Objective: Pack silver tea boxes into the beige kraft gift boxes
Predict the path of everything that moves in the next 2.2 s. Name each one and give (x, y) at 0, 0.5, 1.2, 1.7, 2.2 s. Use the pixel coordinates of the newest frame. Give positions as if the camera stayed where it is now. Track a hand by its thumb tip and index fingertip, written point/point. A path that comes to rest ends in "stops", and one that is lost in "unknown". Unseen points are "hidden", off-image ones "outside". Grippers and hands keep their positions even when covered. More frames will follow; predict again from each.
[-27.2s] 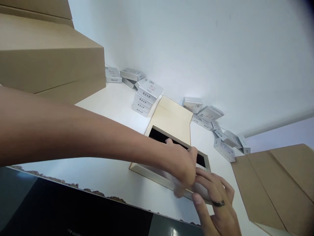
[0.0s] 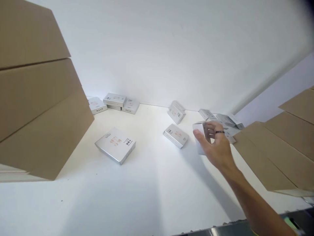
silver tea box: (203, 137) (177, 132) (174, 133) stops
silver tea box: (116, 144) (116, 144) (116, 144) (108, 133) hidden
right hand: (190, 135)/(197, 130) (174, 137)/(178, 125) (171, 141)/(175, 127) stops

